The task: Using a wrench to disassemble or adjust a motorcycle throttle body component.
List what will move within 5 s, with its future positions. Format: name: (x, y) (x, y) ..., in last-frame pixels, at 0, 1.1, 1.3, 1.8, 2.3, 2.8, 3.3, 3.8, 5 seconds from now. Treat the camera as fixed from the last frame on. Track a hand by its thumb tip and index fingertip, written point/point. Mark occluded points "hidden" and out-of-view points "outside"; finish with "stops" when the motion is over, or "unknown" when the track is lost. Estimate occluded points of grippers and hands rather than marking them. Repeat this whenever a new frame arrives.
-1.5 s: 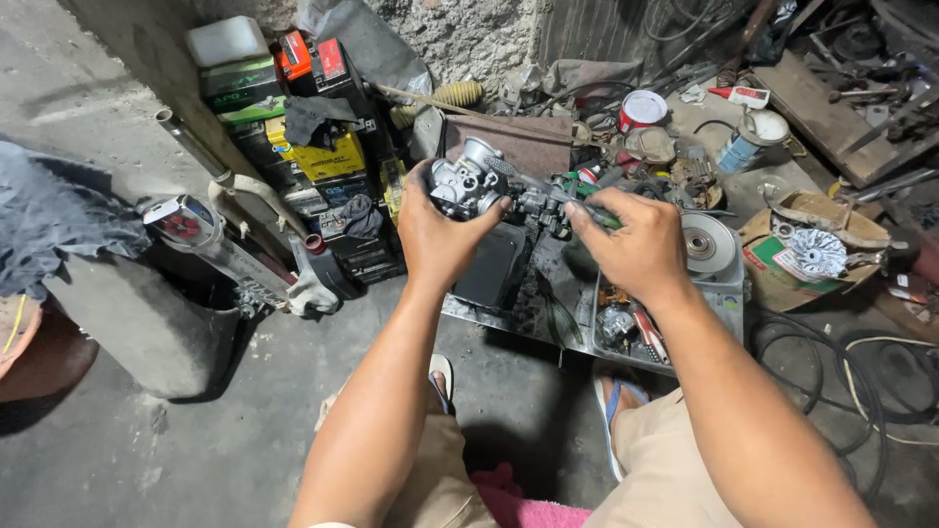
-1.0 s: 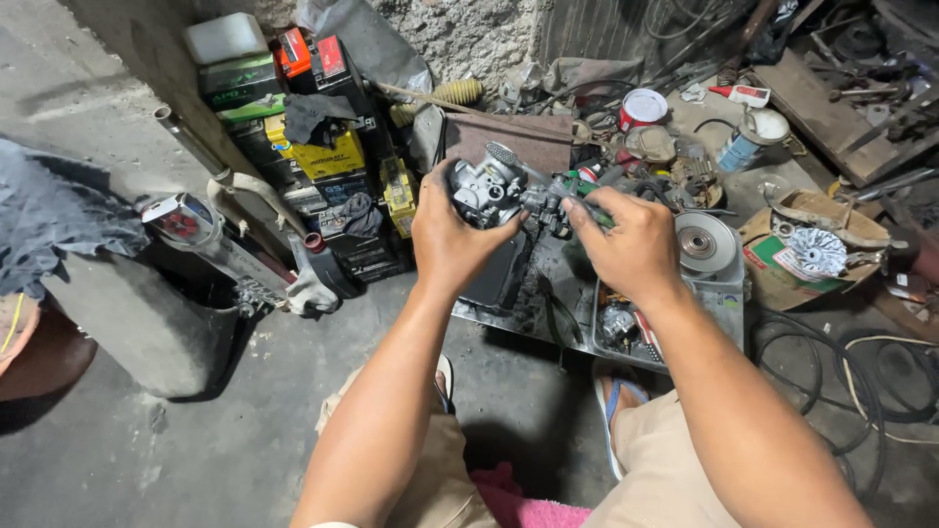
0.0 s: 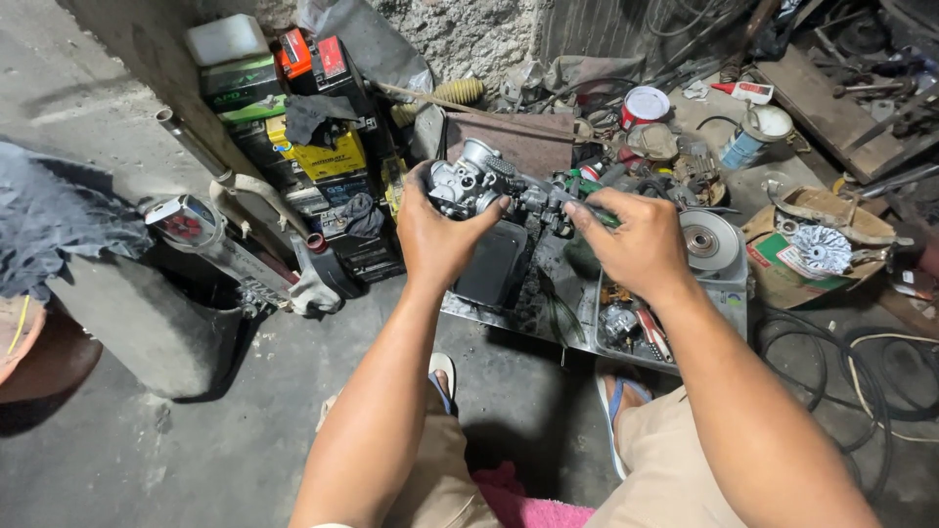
silver throttle body: (468, 183) (487, 189) (475, 185) (470, 185) (481, 188) (486, 191) stops
left hand: (506, 200)/(433, 163) (520, 220)/(452, 169) (509, 210)/(439, 166) (503, 208)/(434, 165) (517, 219)/(451, 169) (518, 220)/(456, 168) stops

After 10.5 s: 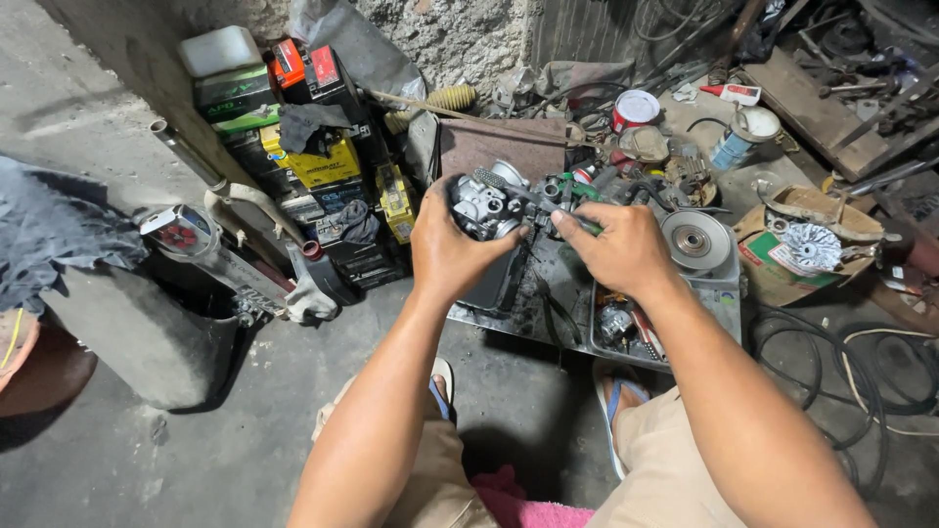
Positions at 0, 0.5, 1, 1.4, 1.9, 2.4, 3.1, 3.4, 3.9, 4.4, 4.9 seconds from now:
silver throttle body: (490, 201) (491, 203) (477, 197) (477, 197) (480, 195) (480, 194) (499, 207) (508, 211) (509, 211) (499, 207) (501, 211)
left hand: (519, 237)/(458, 180) (521, 239)/(463, 182) (508, 230)/(445, 177) (510, 229)/(447, 176) (512, 229)/(446, 172) (512, 228)/(448, 165) (520, 246)/(476, 167) (521, 260)/(482, 173) (519, 257)/(484, 170) (519, 249)/(476, 169) (513, 256)/(475, 172)
right hand: (562, 220)/(572, 235) (559, 219)/(569, 236) (565, 218)/(575, 237) (563, 223)/(569, 241) (560, 219)/(570, 236) (578, 220)/(588, 240) (564, 211)/(578, 224) (564, 223)/(580, 227) (567, 225)/(582, 233) (568, 216)/(586, 222) (583, 220)/(594, 236)

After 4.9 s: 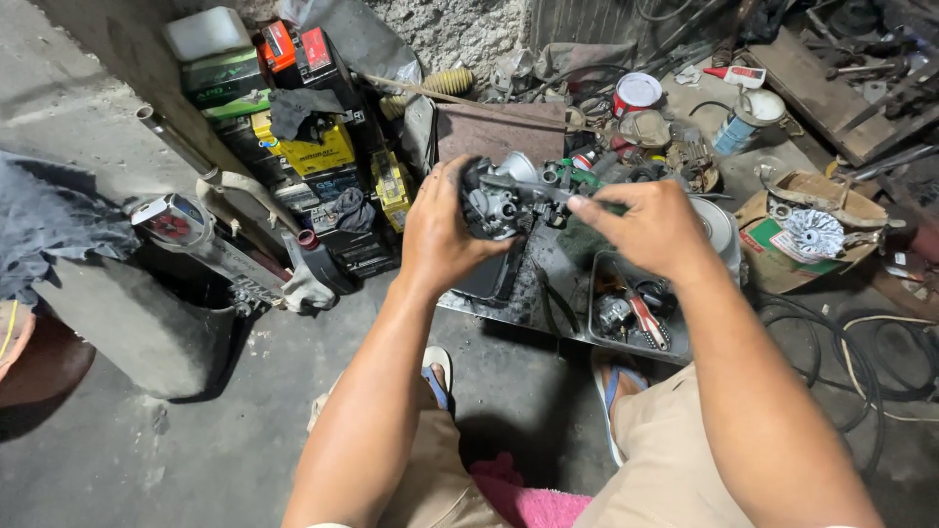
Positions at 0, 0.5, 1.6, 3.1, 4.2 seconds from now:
silver throttle body: (497, 198) (493, 195) (468, 178) (471, 174) (481, 189)
small green-handled wire brush: (550, 192) (558, 192) (510, 204) (503, 206) (541, 187)
left hand: (511, 245)/(471, 158) (505, 241)/(467, 153) (502, 211)/(439, 151) (495, 210)/(434, 145) (501, 230)/(457, 145)
right hand: (582, 207)/(593, 224) (595, 209)/(603, 219) (535, 222)/(548, 232) (527, 249)/(546, 247) (573, 214)/(569, 204)

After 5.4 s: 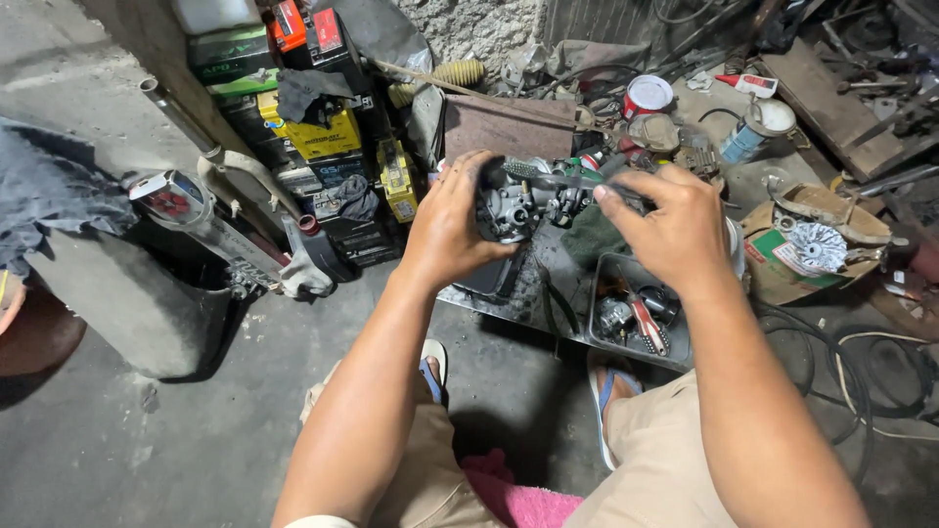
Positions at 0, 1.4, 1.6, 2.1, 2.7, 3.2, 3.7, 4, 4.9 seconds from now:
silver throttle body: (509, 201) (515, 198) (504, 189) (502, 183) (504, 180) (480, 169) (488, 169) (487, 169) (484, 155)
small green-handled wire brush: (575, 183) (566, 193) (572, 186) (569, 187) (572, 183) (550, 179) (546, 179) (560, 171) (545, 174)
left hand: (513, 252)/(495, 155) (520, 250)/(498, 152) (513, 235)/(483, 144) (513, 231)/(478, 134) (515, 223)/(479, 131) (512, 205)/(452, 134) (513, 206)/(457, 135) (517, 206)/(453, 137) (514, 194)/(448, 127)
right hand: (601, 197)/(614, 184) (588, 205)/(607, 195) (601, 198)/(619, 189) (595, 199)/(613, 200) (597, 190)/(614, 191) (570, 199)/(578, 199) (567, 202)/(571, 202) (578, 196)/(587, 193) (567, 198)/(575, 203)

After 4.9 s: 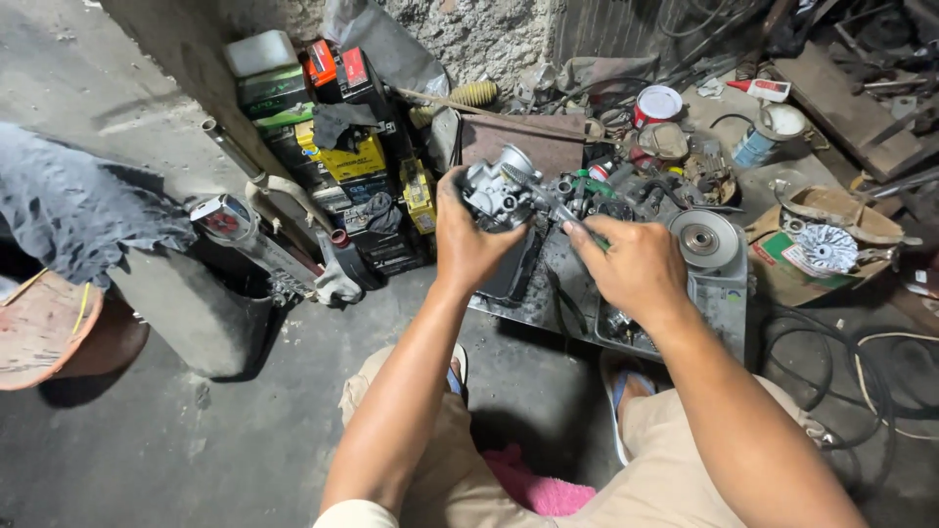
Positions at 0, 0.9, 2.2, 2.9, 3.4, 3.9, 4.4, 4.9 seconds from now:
silver throttle body: (499, 189) (512, 206) (498, 204) stops
small green-handled wire brush: (555, 207) (568, 214) (578, 225) (567, 226) (573, 218) (573, 221) (572, 235) (589, 212)
left hand: (527, 223)/(466, 166) (529, 248)/(481, 178) (532, 238)/(469, 181) stops
right hand: (575, 229)/(583, 232) (596, 235)/(601, 236) (614, 237)/(615, 239) (588, 240)/(600, 241) (600, 232)/(604, 238) (596, 235)/(608, 237) (595, 249)/(606, 247) (613, 228)/(618, 229)

